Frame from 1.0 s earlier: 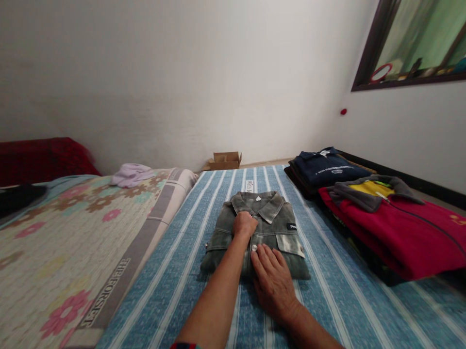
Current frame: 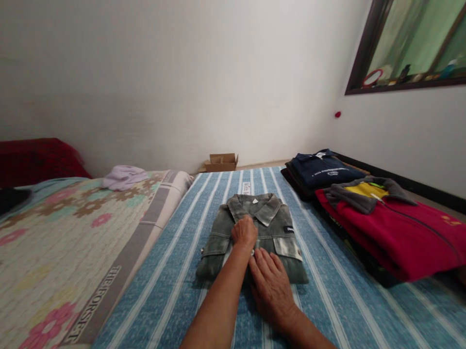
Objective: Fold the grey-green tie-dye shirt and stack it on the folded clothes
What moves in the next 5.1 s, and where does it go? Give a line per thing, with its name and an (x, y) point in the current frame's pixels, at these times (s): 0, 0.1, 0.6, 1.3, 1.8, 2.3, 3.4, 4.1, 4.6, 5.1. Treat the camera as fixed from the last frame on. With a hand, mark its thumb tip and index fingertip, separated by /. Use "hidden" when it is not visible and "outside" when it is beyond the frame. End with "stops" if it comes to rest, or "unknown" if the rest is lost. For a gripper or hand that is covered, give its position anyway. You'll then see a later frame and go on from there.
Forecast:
left hand: (249, 223)/(250, 224) (249, 223)/(249, 224) (248, 225)/(251, 225) (248, 227)/(251, 227) (248, 227)/(251, 228) (247, 224)/(250, 225) (249, 221)/(251, 223) (249, 222)/(250, 224) (247, 223)/(251, 224) (262, 230)/(263, 230)

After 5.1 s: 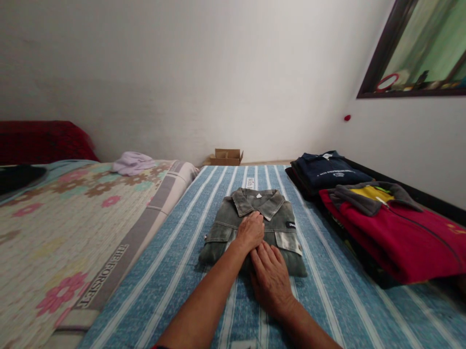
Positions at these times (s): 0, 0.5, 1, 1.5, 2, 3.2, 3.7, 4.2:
left hand: (263, 224)/(264, 223) (263, 224)/(263, 220) (262, 224)/(263, 222) (260, 223)/(260, 222) (259, 225)/(259, 224) (257, 229)/(255, 231) (256, 230)/(254, 230) (269, 235)/(264, 225)

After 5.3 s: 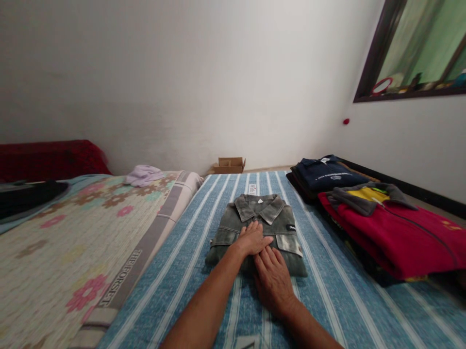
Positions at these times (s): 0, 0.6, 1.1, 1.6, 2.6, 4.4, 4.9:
left hand: (272, 238)/(262, 227) (255, 240)/(252, 235) (227, 227)/(226, 222) (226, 223)/(224, 230) (229, 222)/(225, 228) (232, 223)/(232, 228) (234, 225)/(234, 228)
right hand: (260, 270)/(252, 251) (263, 272)/(252, 251) (264, 268)/(261, 244) (293, 233)/(297, 230) (284, 220)/(284, 225) (284, 229)/(288, 230) (286, 225)/(288, 227)

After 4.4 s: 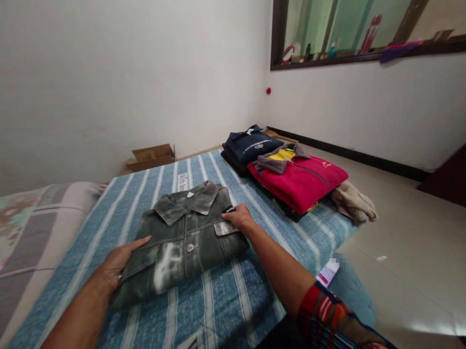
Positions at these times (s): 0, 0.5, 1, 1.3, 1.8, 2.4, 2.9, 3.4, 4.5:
grey-green tie-dye shirt: (187, 238) (187, 239) (184, 239) (200, 219) (290, 150) (289, 165) (288, 166) (292, 166) (292, 166)
right hand: (220, 218)/(226, 216) (221, 213)/(225, 214) (220, 213)/(218, 209) (231, 185)/(227, 182) (301, 127)/(298, 126) (296, 144)/(300, 140) (281, 162)/(286, 153) unknown

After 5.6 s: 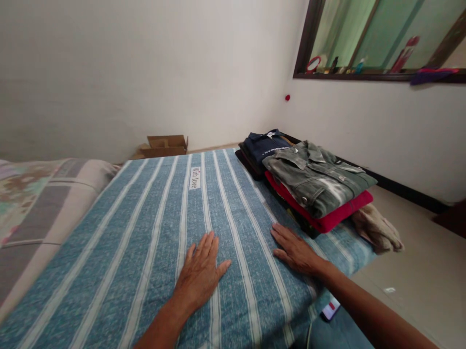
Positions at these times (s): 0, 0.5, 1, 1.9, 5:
right hand: (275, 253)/(270, 236) (276, 228)/(273, 217) (281, 219)/(276, 224) (310, 273)/(313, 288) (224, 234)/(233, 241)

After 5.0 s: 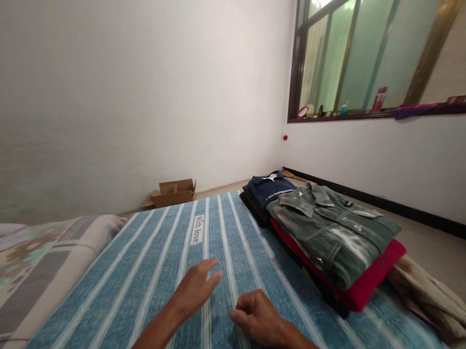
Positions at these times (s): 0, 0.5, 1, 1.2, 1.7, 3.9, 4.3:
grey-green tie-dye shirt: (333, 226) (330, 222) (326, 217) (291, 189) (216, 251) (184, 339) (196, 331)
right hand: (232, 313)/(244, 324) (225, 314)/(229, 323) (230, 315)/(233, 325) (231, 312)/(237, 321) (265, 270)/(266, 270) (261, 266)/(262, 256) (263, 276)/(261, 273)

